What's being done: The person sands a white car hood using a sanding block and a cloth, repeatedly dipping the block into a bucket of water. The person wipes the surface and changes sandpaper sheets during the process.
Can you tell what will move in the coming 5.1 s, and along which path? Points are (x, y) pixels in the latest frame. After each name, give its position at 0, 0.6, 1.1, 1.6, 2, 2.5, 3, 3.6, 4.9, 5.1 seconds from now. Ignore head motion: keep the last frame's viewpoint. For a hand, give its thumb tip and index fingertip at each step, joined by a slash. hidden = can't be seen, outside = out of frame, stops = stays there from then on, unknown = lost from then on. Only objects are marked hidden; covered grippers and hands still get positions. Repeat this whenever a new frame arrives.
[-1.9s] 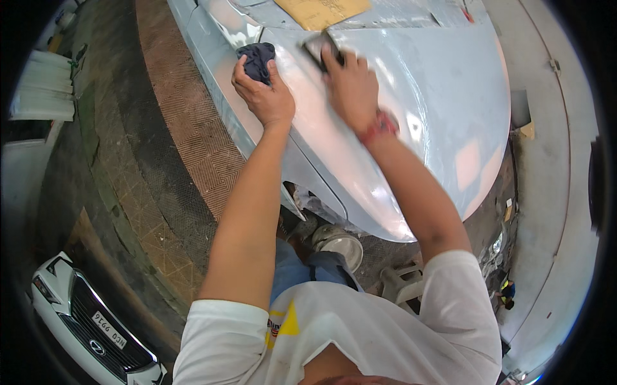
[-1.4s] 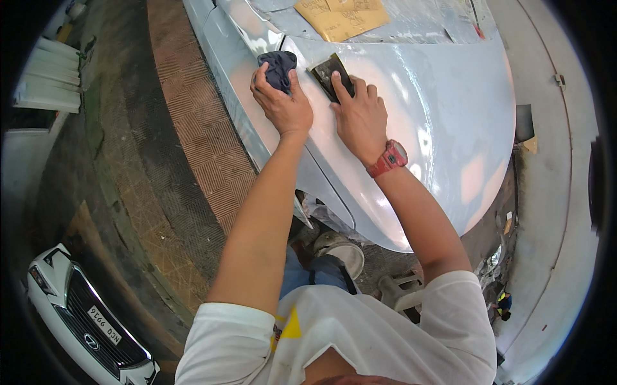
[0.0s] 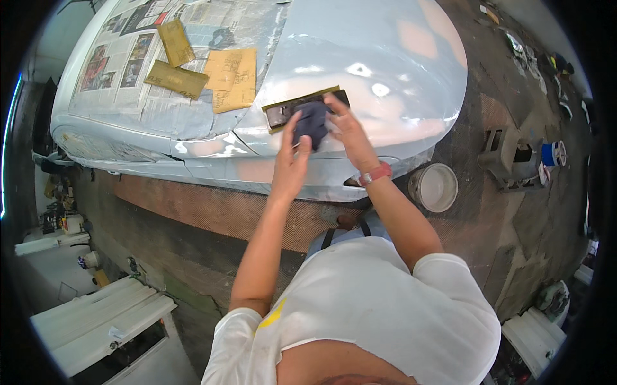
long black sanding block with sandpaper: (306, 109) (291, 107) (307, 70) (327, 70) (329, 91) (360, 89) (384, 90) (397, 78) (288, 103) (309, 59)
dark blue cloth: (311, 124) (327, 65) (405, 120) (413, 123) (425, 129) (424, 130) (424, 129) (422, 128) (429, 134) (430, 132)
left hand: (301, 133)/(292, 117) (311, 119)/(320, 97) (322, 80)/(332, 65) (342, 80)/(350, 67) (341, 100)/(351, 86) (373, 100)/(384, 89) (396, 102)/(406, 92) (409, 89)/(419, 79) (294, 113)/(304, 97) (320, 68)/(328, 55)
right hand: (335, 119)/(327, 97) (320, 57)/(323, 63) (394, 114)/(413, 115) (406, 114)/(422, 118) (421, 119)/(434, 129) (418, 119)/(433, 131) (418, 119)/(433, 130) (417, 118)/(431, 128) (424, 121)/(437, 135) (424, 121)/(437, 134)

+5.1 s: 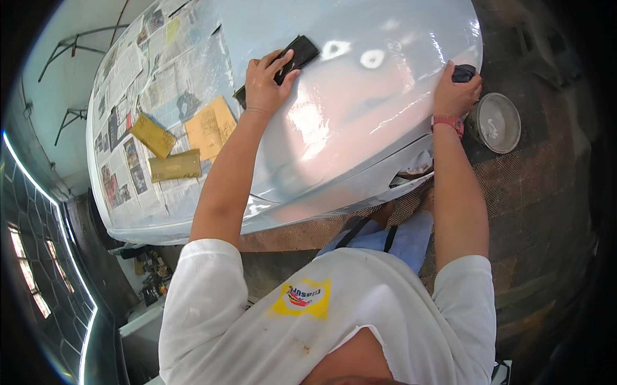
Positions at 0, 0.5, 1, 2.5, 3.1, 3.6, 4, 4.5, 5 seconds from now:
long black sanding block with sandpaper: (277, 72) (284, 59) (316, 62) (385, 32) (385, 58) (342, 81) (303, 69) (283, 77) (266, 85)
dark blue cloth: (463, 75) (454, 72) (383, 40) (463, 70) (468, 72) (469, 72) (469, 70) (475, 69) (477, 72)
left hand: (295, 73)/(292, 54) (305, 59)/(300, 42) (337, 59)/(333, 40) (408, 33)/(408, 15) (404, 63)/(406, 44) (359, 84)/(358, 62) (322, 69)/(318, 49) (302, 80)/(298, 60) (284, 87)/(278, 67)
right hand: (449, 64)/(471, 73) (444, 62)/(466, 53) (364, 31)/(364, 29) (452, 62)/(474, 65) (458, 64)/(478, 66) (459, 63)/(479, 68) (458, 60)/(478, 67) (462, 60)/(483, 66) (463, 63)/(483, 72)

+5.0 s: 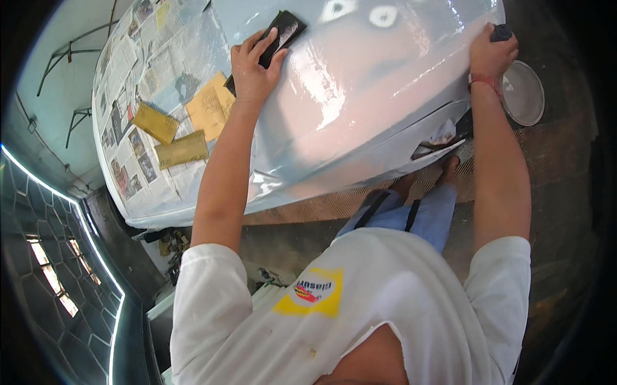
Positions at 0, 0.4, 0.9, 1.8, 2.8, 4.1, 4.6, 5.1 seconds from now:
long black sanding block with sandpaper: (265, 54) (263, 75) (269, 63) (338, 80) (398, 38) (301, 28) (270, 51) (271, 44)
left hand: (285, 53)/(276, 32) (282, 74)/(274, 54) (288, 62)/(279, 41) (359, 86)/(358, 61) (423, 41)/(426, 19) (324, 36)/(317, 14) (289, 53)/(282, 33) (292, 40)/(282, 19)

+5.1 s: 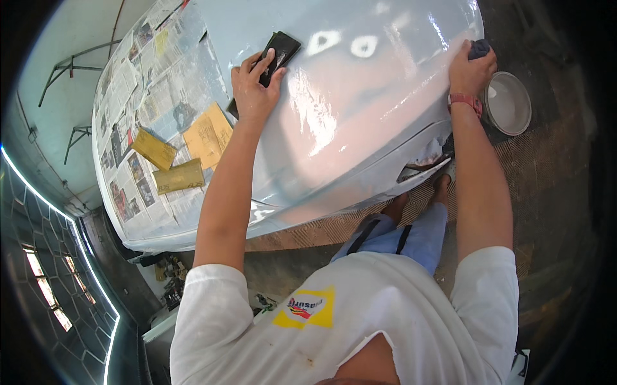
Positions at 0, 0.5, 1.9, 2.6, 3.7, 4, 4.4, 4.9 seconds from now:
long black sanding block with sandpaper: (263, 76) (298, 43) (383, 22) (339, 54) (278, 141) (257, 79) (291, 84) (344, 69)
left hand: (282, 71)/(273, 52) (322, 40)/(313, 20) (407, 28)/(407, 8) (357, 56)/(355, 32) (296, 148)/(289, 127) (276, 74)/(269, 56) (311, 86)/(305, 63) (364, 72)/(363, 48)

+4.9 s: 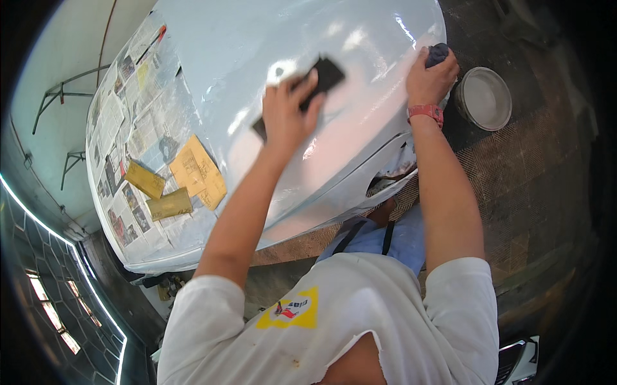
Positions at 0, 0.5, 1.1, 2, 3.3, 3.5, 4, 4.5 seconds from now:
long black sanding block with sandpaper: (298, 100) (331, 74) (265, 141) (232, 150) stops
dark blue cloth: (437, 56) (436, 58) (471, 87) (495, 160) (534, 97) (533, 62) (279, 168) (210, 222)
left hand: (321, 98)/(316, 75) (355, 76)/(353, 54) (282, 137)/(279, 117) (409, 92)/(409, 54) (425, 96)/(418, 61) (435, 81)/(420, 45) (332, 158)/(307, 137) (188, 232)/(191, 210)
right hand: (424, 48)/(446, 49) (423, 48)/(445, 48) (462, 84)/(473, 74) (492, 156)/(498, 154) (548, 87)/(531, 76) (546, 48)/(525, 34) (237, 156)/(253, 150) (217, 185)/(208, 161)

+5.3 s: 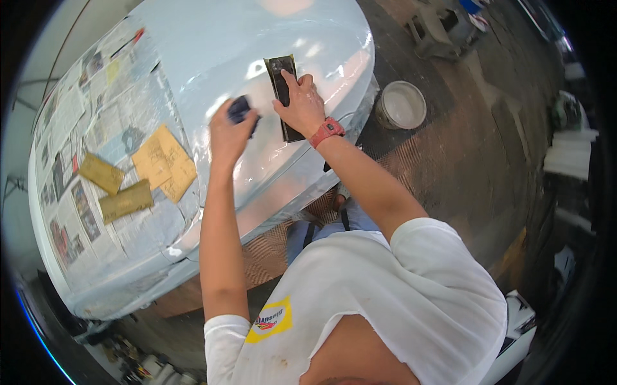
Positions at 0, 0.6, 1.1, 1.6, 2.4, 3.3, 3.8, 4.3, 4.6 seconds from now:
long black sanding block with sandpaper: (287, 98) (321, 95) (337, 107) (331, 104) (373, 72) (369, 69) (379, 70) (372, 69) (349, 110)
dark blue cloth: (240, 112) (193, 90) (191, 82) (188, 81) (194, 76) (191, 77) (194, 75) (189, 78) (185, 84)
left hand: (255, 111)/(245, 109) (203, 95)/(202, 80) (202, 83)/(200, 73) (199, 81)/(197, 70) (204, 78)/(202, 67) (200, 80)/(198, 69) (204, 77)/(202, 66) (199, 81)/(196, 69) (194, 85)/(191, 74)
right hand: (279, 104)/(286, 72) (309, 83)/(336, 66) (326, 95)/(343, 72) (324, 87)/(339, 70) (369, 49)/(381, 42) (366, 47)/(376, 39) (375, 48)/(384, 39) (367, 48)/(377, 40) (341, 95)/(349, 75)

